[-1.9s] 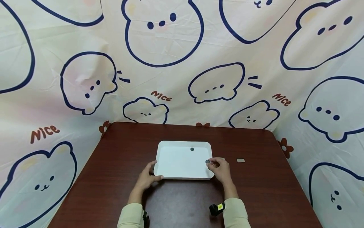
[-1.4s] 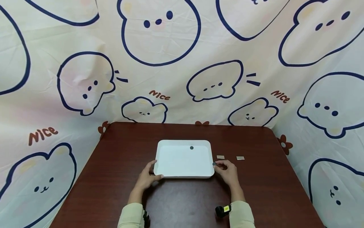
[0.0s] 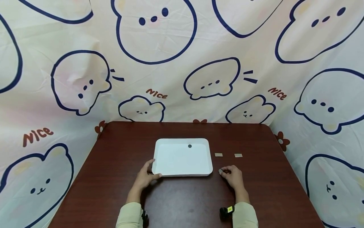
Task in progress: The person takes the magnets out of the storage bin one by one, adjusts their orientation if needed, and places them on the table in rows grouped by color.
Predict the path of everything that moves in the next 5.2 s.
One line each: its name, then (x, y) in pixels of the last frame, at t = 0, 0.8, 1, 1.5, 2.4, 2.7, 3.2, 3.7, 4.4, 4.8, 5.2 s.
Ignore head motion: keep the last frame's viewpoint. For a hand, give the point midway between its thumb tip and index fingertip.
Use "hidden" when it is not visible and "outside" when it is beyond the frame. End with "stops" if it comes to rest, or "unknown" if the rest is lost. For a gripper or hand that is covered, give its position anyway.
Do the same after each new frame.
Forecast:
right hand: (217, 171) (219, 168) (217, 165) (213, 158) (200, 150) (197, 149) (191, 146) (188, 146) (186, 146) (186, 149) (184, 149)

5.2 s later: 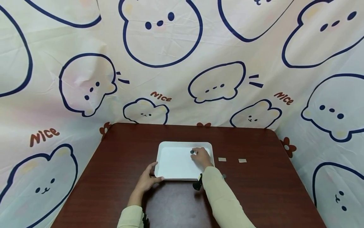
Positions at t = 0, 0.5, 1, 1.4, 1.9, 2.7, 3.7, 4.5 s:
small round dark gray magnet: (192, 152) (191, 153) (192, 152) (192, 151) (192, 154) (201, 160) (220, 166) (235, 167)
right hand: (188, 153) (187, 155) (189, 153) (189, 152) (189, 155) (198, 161) (217, 167) (232, 168)

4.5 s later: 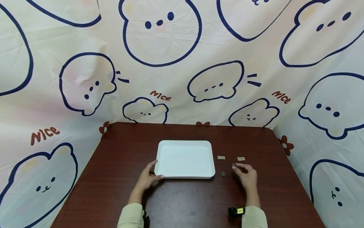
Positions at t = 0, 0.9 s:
small round dark gray magnet: (234, 165) (243, 171)
right hand: (231, 166) (241, 172)

